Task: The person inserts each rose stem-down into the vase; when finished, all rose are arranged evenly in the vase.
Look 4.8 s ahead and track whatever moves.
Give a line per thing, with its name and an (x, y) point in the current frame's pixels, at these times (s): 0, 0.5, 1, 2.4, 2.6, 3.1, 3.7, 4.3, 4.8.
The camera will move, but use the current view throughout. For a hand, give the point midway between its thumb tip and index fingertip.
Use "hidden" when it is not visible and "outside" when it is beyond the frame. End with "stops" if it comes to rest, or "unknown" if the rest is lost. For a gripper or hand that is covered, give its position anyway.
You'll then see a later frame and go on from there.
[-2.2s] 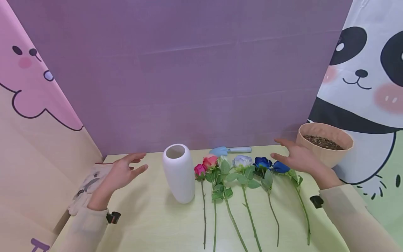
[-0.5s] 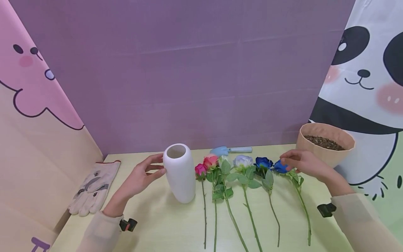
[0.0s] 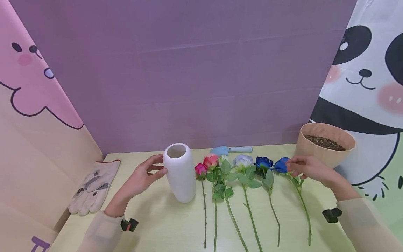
right hand: (291, 163) (295, 170) (301, 177) (305, 189) (304, 191) (303, 191) (302, 191) (301, 191) (297, 187)

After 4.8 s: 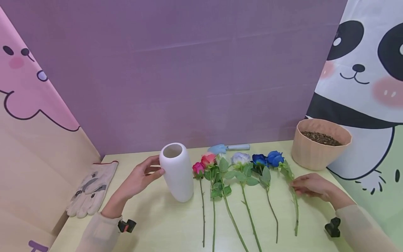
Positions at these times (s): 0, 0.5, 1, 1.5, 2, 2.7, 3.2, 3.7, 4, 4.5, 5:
blue rose with green stem: (293, 188) (292, 184) (288, 174) (280, 167) (270, 161) (260, 151) (253, 147) (246, 141) (242, 136) (237, 130) (230, 126)
right hand: (294, 183) (293, 181) (291, 169) (285, 162) (275, 157) (267, 147) (261, 143) (254, 136) (250, 132) (246, 127) (241, 122)

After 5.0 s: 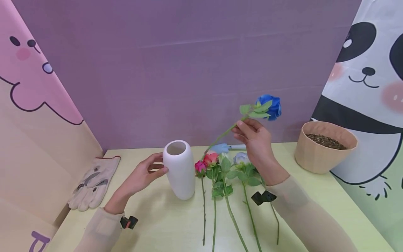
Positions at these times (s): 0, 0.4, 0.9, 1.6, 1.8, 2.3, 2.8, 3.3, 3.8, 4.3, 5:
blue rose with green stem: (234, 125) (230, 122) (225, 119) (213, 123) (209, 127) (202, 131) (199, 132) (197, 132) (194, 131) (188, 136) (184, 139)
right hand: (246, 122) (243, 118) (238, 116) (226, 119) (222, 123) (213, 128) (210, 129) (204, 132) (200, 132) (194, 137) (191, 140)

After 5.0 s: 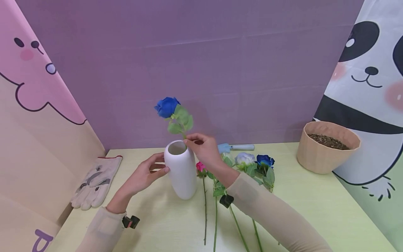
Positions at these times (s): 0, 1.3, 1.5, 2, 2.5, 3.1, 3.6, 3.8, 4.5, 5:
blue rose with green stem: (185, 139) (178, 142) stops
right hand: (193, 140) (197, 141) (201, 140) (211, 143) (225, 149) (238, 155) (247, 157) (252, 159) (266, 169) (272, 175)

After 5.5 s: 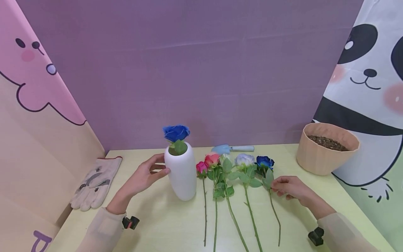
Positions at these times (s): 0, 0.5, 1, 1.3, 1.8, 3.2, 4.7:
dark blue rose with brownish stem: (270, 192) (269, 192) (270, 192) (270, 192) (270, 191) (269, 184) (249, 155)
right hand: (276, 183) (276, 189) (276, 189) (276, 189) (274, 187) (271, 180) (255, 154)

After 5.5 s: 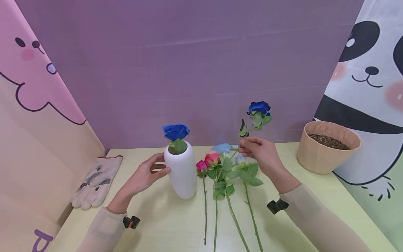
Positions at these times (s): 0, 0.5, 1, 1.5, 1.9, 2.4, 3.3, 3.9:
dark blue rose with brownish stem: (241, 142) (235, 133) (229, 126) (228, 121) (227, 118) (219, 119) (199, 127) (192, 128)
right hand: (247, 140) (241, 133) (234, 127) (234, 120) (234, 117) (224, 120) (204, 130) (199, 131)

